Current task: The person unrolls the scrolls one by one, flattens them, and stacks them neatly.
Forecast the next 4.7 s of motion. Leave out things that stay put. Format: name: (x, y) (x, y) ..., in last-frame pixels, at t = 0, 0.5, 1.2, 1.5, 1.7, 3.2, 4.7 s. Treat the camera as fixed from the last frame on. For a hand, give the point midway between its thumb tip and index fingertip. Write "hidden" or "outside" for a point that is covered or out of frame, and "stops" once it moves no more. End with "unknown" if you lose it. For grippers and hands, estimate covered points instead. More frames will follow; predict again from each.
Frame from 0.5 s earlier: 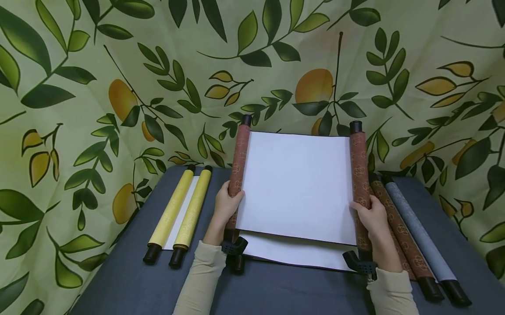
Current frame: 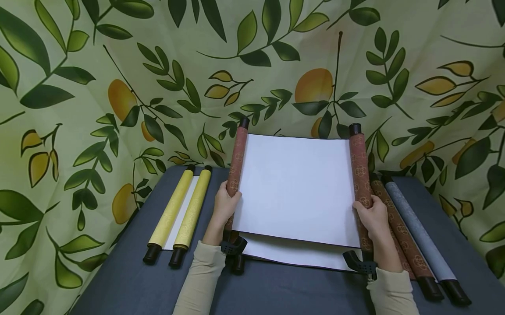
reddish-brown patterned scroll: (297, 188) (297, 189) (298, 189) (297, 190) (296, 191) (297, 195) (296, 199)
left hand: (236, 187) (237, 187) (233, 187) (231, 187) (229, 187) (223, 189) (218, 192)
right hand: (368, 200) (367, 200) (371, 199) (373, 200) (374, 200) (380, 201) (384, 203)

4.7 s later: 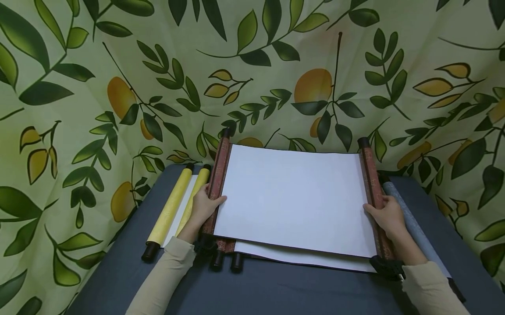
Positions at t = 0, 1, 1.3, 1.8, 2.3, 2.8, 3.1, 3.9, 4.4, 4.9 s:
reddish-brown patterned scroll: (295, 198) (294, 198) (294, 198) (294, 198) (293, 201) (293, 206) (292, 209) (290, 214) stops
left hand: (217, 190) (212, 189) (211, 188) (211, 188) (209, 189) (209, 194) (210, 197) (212, 199) (215, 199) (216, 202)

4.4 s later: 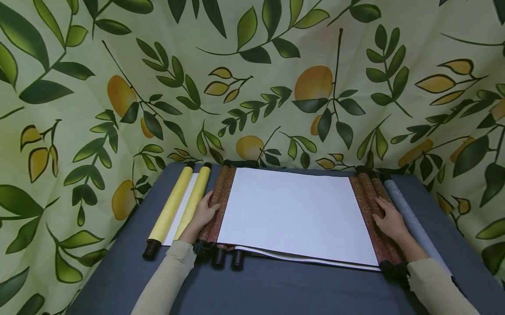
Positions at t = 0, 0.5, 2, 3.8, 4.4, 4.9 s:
yellow scroll: (180, 208) (180, 208) (180, 208) (179, 203) (181, 195) (194, 186)
left hand: (216, 198) (217, 200) (175, 195) (169, 213) (169, 207) (179, 199)
right hand: (380, 208) (379, 209) (263, 223) (182, 238) (189, 228) (205, 223)

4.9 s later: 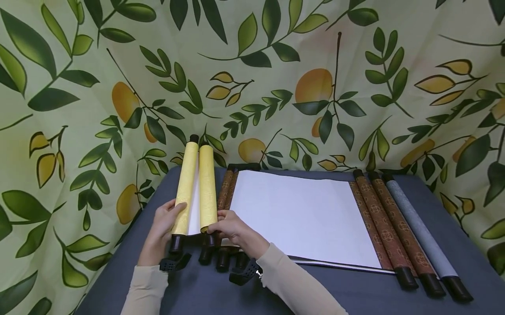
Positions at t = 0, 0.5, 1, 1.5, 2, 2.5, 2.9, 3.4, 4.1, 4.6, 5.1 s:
yellow scroll: (196, 189) (212, 177) (240, 163) (266, 160) (281, 162) (285, 162) (286, 160) (283, 160) (288, 160) stops
left hand: (183, 202) (205, 193) (230, 181) (262, 178) (278, 179) (276, 179) (271, 175) (269, 176) (274, 183) (271, 183) (266, 177)
right hand: (208, 225) (233, 215) (262, 208) (285, 206) (292, 201) (298, 201) (302, 198) (304, 197) (311, 198) (313, 194) (322, 192)

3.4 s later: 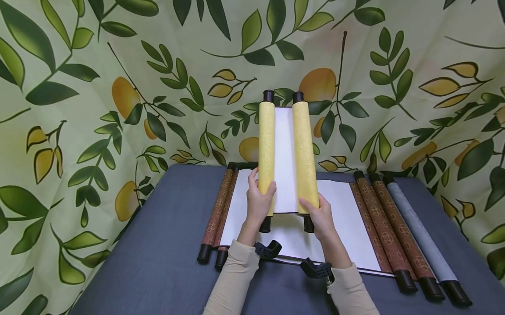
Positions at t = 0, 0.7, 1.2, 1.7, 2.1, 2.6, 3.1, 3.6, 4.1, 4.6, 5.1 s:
left hand: (270, 176) (275, 183) (272, 183) (267, 177) (265, 179) (262, 184) (260, 182) (257, 179) (256, 180) (253, 178) (249, 177)
right hand: (305, 198) (312, 199) (315, 195) (324, 193) (318, 199) (321, 200) (327, 199) (331, 199) (327, 199) (335, 197) (339, 198)

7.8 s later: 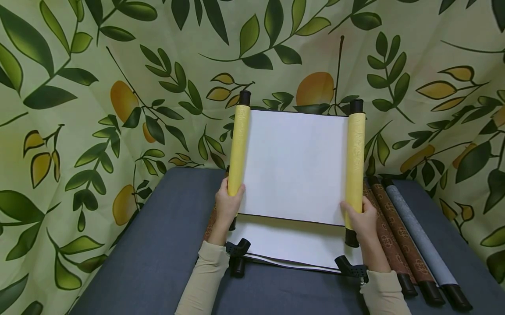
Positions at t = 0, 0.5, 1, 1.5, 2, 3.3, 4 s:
left hand: (240, 182) (242, 184) (239, 183) (238, 183) (238, 182) (231, 182) (228, 182)
right hand: (352, 200) (356, 202) (360, 200) (363, 202) (365, 201) (371, 201) (373, 200)

